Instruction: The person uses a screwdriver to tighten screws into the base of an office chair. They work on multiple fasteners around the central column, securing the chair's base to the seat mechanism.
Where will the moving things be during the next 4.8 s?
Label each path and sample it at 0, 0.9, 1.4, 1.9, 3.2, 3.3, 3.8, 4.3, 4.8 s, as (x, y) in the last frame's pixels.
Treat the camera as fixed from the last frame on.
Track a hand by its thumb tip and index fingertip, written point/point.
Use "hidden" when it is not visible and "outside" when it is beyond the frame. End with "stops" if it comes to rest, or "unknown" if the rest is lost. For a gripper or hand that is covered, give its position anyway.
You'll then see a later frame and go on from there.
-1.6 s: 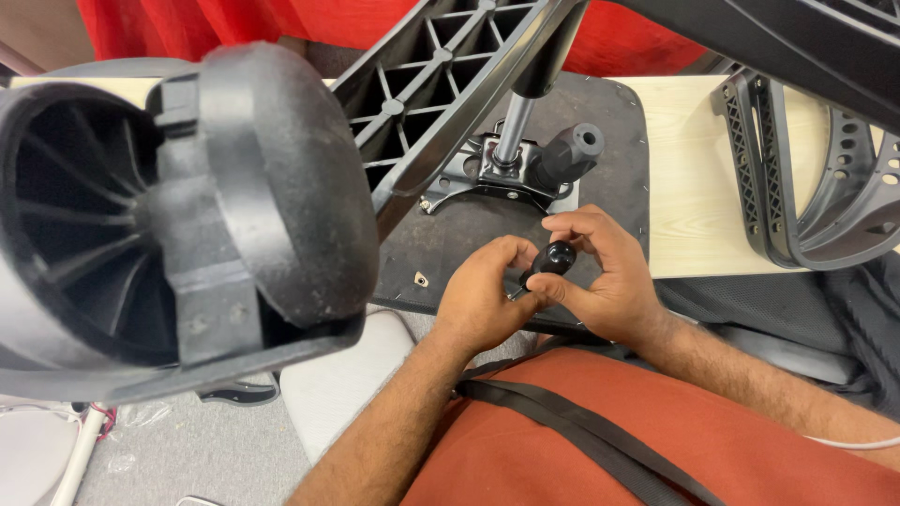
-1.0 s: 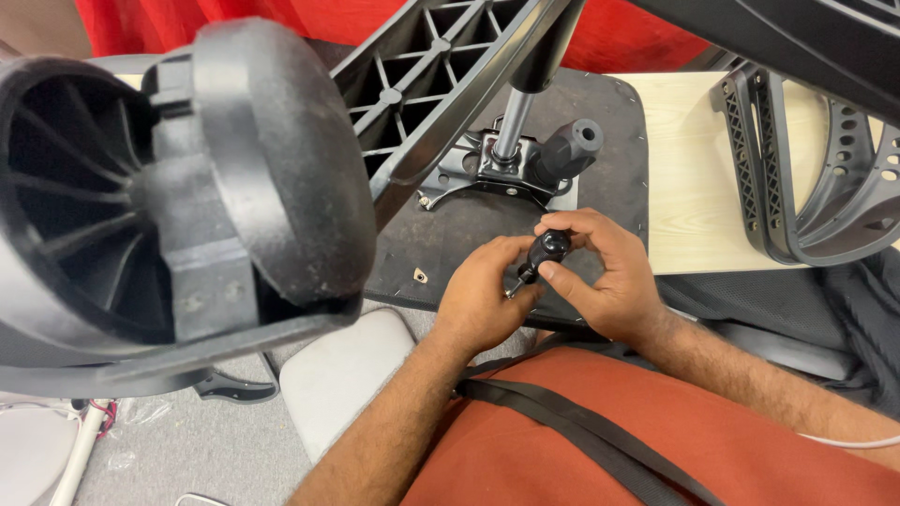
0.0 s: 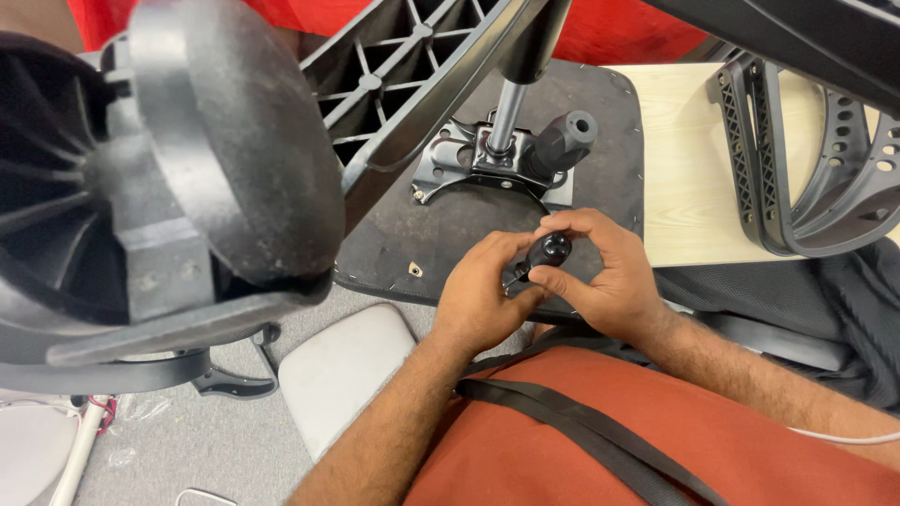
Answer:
left hand: (545, 291)/(538, 243) (539, 287)/(533, 246) stops
right hand: (535, 276)/(544, 226) (539, 268)/(539, 225) (531, 289)/(539, 209) (534, 278)/(540, 215) (532, 285)/(534, 211) (537, 271)/(527, 214) (524, 290)/(537, 221) (541, 269)/(536, 223) (527, 293)/(541, 217)

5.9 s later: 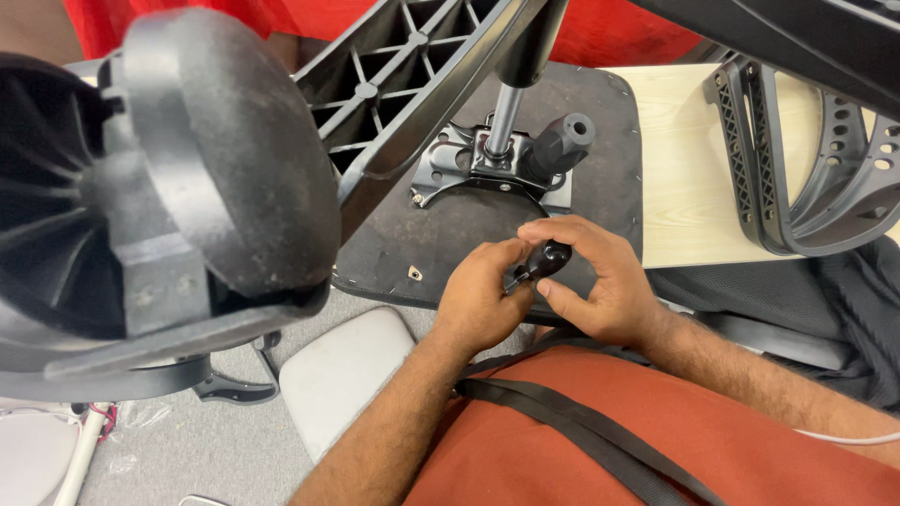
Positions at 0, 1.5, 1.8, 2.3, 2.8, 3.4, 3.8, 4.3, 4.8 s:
black-handled screwdriver: (541, 263) (538, 266) (526, 257) (533, 265) (523, 259) (541, 266) (527, 253) (535, 256) (544, 268)
left hand: (529, 287)/(531, 248) (532, 287)/(530, 257) (524, 283)/(528, 254) (529, 291)/(534, 251) (523, 285)/(529, 250) (534, 289)/(527, 253) (528, 275)/(522, 238) (543, 281)/(537, 237) (570, 290)/(543, 246)
right hand: (547, 286)/(531, 232) (519, 299)/(529, 233) (527, 289)/(531, 217) (526, 287)/(536, 243) (531, 286)/(531, 218) (522, 291)/(541, 249) (561, 266)/(542, 200) (530, 285)/(516, 257) (534, 287)/(527, 268)

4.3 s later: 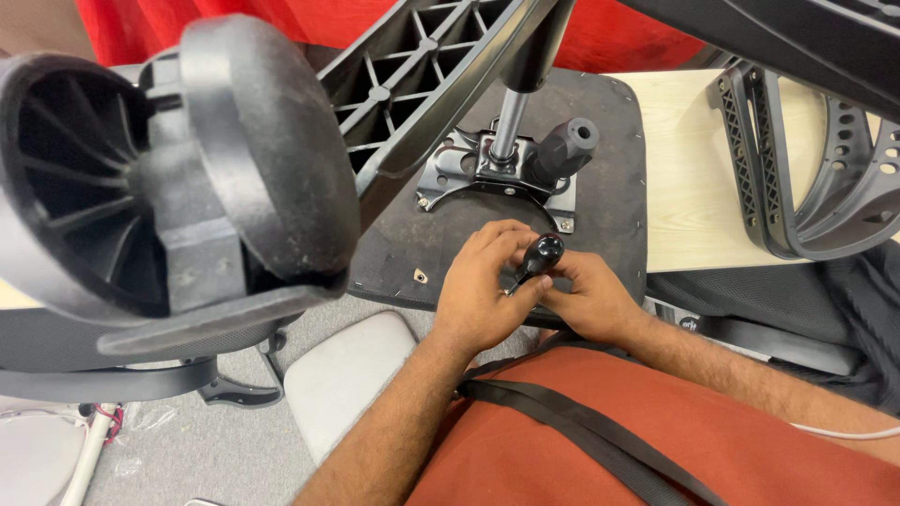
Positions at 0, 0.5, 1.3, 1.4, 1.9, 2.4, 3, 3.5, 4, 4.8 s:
black-handled screwdriver: (537, 259) (545, 270) (536, 262) (540, 268) (536, 256) (534, 258) (545, 267) (539, 262) (547, 276) (553, 267)
left hand: (545, 283)/(538, 240) (571, 291)/(545, 248) (572, 290)/(535, 236) (568, 290)/(536, 243) (554, 275)/(544, 220) (549, 273)/(540, 231) (566, 282)/(548, 238) (559, 280)/(552, 229) (570, 290)/(544, 253) (586, 302)/(551, 243)
right hand: (533, 288)/(518, 261) (536, 289)/(529, 271) (534, 286)/(529, 278) (533, 293)/(533, 276) (531, 284)/(518, 261) (526, 294)/(523, 264) (531, 291)/(530, 263) (533, 288)/(523, 265) (530, 294)/(530, 270) (537, 285)/(538, 271)

